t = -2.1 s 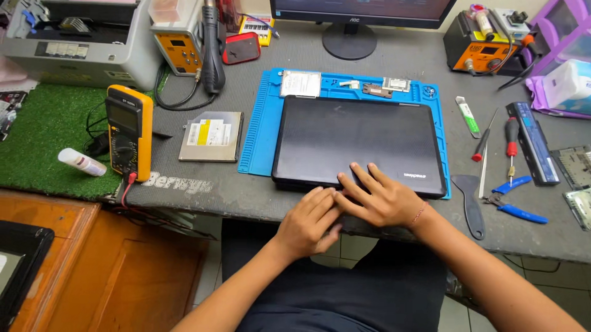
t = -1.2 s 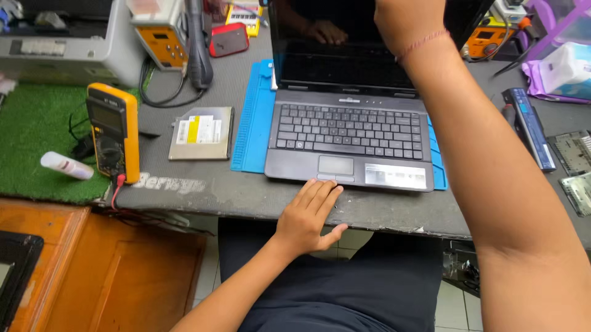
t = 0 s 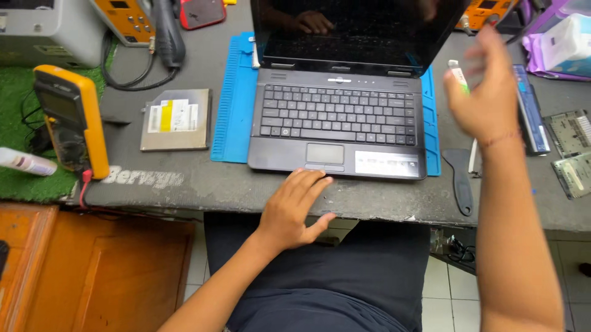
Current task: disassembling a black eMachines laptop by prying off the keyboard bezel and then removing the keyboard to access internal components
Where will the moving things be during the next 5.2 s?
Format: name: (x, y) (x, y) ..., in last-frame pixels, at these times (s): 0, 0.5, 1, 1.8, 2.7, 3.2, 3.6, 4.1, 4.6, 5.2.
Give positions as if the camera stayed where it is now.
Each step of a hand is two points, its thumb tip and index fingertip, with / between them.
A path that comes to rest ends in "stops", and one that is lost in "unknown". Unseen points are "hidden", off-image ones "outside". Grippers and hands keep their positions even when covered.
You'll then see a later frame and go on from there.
black eMachines laptop: (340, 85) (342, 87) (344, 88) (349, 75) (352, 86) (352, 85) (352, 85) (352, 85) (346, 80) (343, 80)
green and white pry tool: (459, 77) (459, 77) (459, 77) (459, 77) (459, 77) (459, 77) (480, 72) (405, 213) (396, 203) (395, 201)
left hand: (334, 213)/(329, 179) (302, 175)/(288, 123) (310, 157)/(280, 117) (315, 121)/(262, 80) (300, 170)/(276, 137) (302, 177)/(285, 153) (304, 178)/(289, 154) (397, 188)/(437, 157) (403, 182)/(435, 159) (405, 183)/(432, 156)
right hand: (453, 71)/(480, 32) (398, 170)/(427, 133) (402, 161)/(441, 122) (417, 126)/(469, 95) (414, 175)/(439, 144) (482, 85)/(489, 71) (475, 83)/(470, 76) (422, 192)/(410, 191) (418, 184)/(407, 185) (421, 184)/(410, 184)

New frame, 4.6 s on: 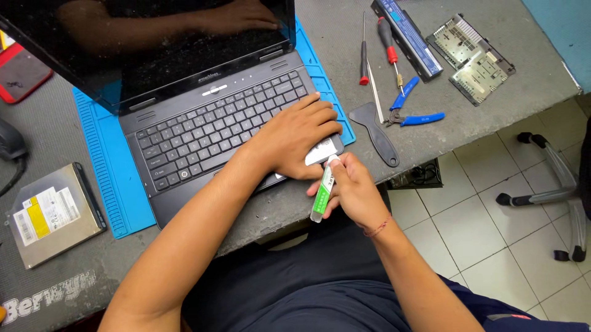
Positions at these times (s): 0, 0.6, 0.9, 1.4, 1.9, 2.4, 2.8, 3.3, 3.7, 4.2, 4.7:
black eMachines laptop: (212, 92) (209, 93) (210, 95) (209, 92) (206, 92) (206, 93) (206, 93) (207, 93) (200, 98) stops
green and white pry tool: (324, 189) (323, 187) (325, 189) (324, 183) (325, 180) (324, 177) (322, 175) (324, 178) (329, 183) (327, 180) (327, 179)
left hand: (319, 169)/(338, 132) (321, 168)/(334, 131) (320, 167)/(333, 132) (320, 167)/(332, 132) (319, 164)/(330, 129) (320, 161)/(331, 127) (319, 161)/(330, 126) (322, 160)/(334, 127) (276, 116)/(295, 83) (7, 83)/(13, 57) (287, 107)/(296, 98)

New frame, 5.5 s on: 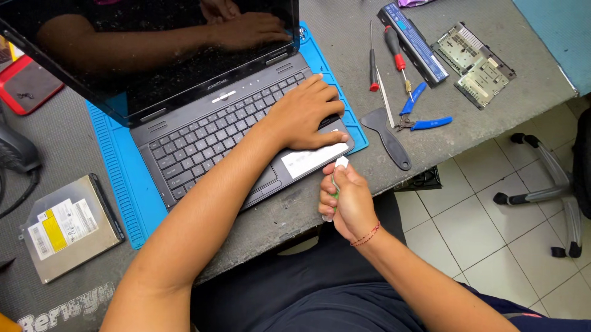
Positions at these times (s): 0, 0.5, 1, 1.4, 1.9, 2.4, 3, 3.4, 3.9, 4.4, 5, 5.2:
green and white pry tool: (334, 188) (327, 194) (324, 192) (324, 188) (322, 183) (327, 184) (326, 190) (333, 200) hidden hidden (289, 86) (288, 84)
left hand: (350, 139)/(337, 116) (352, 137)/(335, 117) (353, 136)/(335, 118) (358, 138)/(339, 116) (358, 135)/(338, 114) (356, 136)/(339, 117) (356, 140)/(340, 120) (354, 145)/(338, 126) (326, 155)/(325, 121) (236, 147)/(211, 118) (242, 135)/(205, 118) (237, 135)/(206, 118)
right hand: (340, 165)/(327, 169) (329, 168)/(318, 174) (330, 166)/(319, 174) (327, 167)/(319, 184) (327, 165)/(316, 179) (328, 161)/(325, 180) (330, 169)/(318, 178) (331, 172)/(320, 178) (377, 167)/(369, 148) (309, 74)/(300, 70) (274, 94)/(279, 89) (272, 90)/(280, 84)

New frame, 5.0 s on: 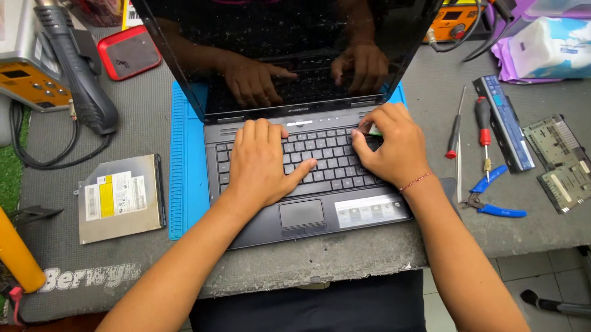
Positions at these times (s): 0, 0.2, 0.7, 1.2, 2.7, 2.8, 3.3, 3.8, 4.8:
left hand: (312, 164)/(283, 137) (308, 162)/(284, 137) (317, 173)/(295, 138) (319, 177)/(305, 137) (316, 177)/(307, 146) (318, 180)/(307, 146) stops
right hand: (355, 132)/(362, 130) (355, 128)/(364, 125) (355, 142)/(351, 133) (349, 147)/(340, 135) (311, 124)/(312, 126) (312, 124)/(313, 127) (313, 125)/(318, 131) (309, 134)/(318, 142) (310, 127)/(317, 130)

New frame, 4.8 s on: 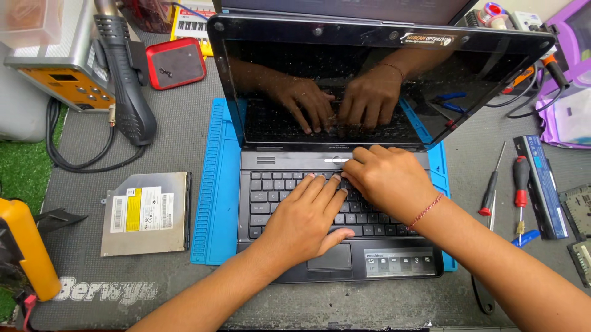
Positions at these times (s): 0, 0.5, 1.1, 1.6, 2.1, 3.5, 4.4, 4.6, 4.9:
green and white pry tool: hidden hidden hidden (367, 162) (386, 173) (357, 173) (350, 191) (343, 193) (336, 193)
left hand: (353, 232)/(342, 191) (354, 232)/(343, 189) (355, 230)/(343, 188) (348, 216)/(334, 181) (349, 213)/(330, 172) (342, 214)/(327, 176) (346, 216)/(324, 175) (343, 217)/(322, 176) (341, 215)/(318, 176)
right hand: (349, 169)/(356, 172) (350, 173)/(359, 177) (349, 167)/(353, 166) (353, 162)/(356, 154) (368, 174)/(369, 160) (354, 175)/(348, 171) (345, 187)/(338, 183) (342, 189)/(338, 185) (340, 189)/(333, 181)

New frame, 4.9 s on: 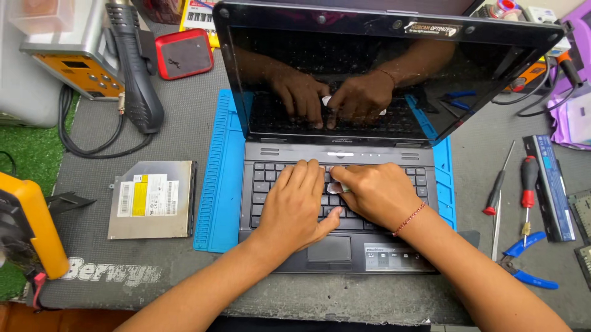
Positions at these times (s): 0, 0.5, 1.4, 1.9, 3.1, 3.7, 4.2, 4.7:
green and white pry tool: (339, 188) (350, 188) (518, 160) (483, 164) stops
thin black screwdriver with red cap: (500, 182) (500, 182) (500, 182) (500, 182) (458, 135) (453, 142) (436, 175) (431, 194)
left hand: (343, 209)/(320, 170) (341, 212)/(325, 170) (336, 205)/(331, 169) (334, 206)/(336, 168) (341, 208)/(338, 167) (342, 206)/(341, 167) stops
right hand: (342, 184)/(335, 176) (344, 185)/(343, 180) (513, 176)/(511, 141) (499, 161)/(516, 141) (442, 146)/(443, 143) (430, 149)/(434, 147) (412, 177)/(420, 174) (410, 185)/(417, 190)

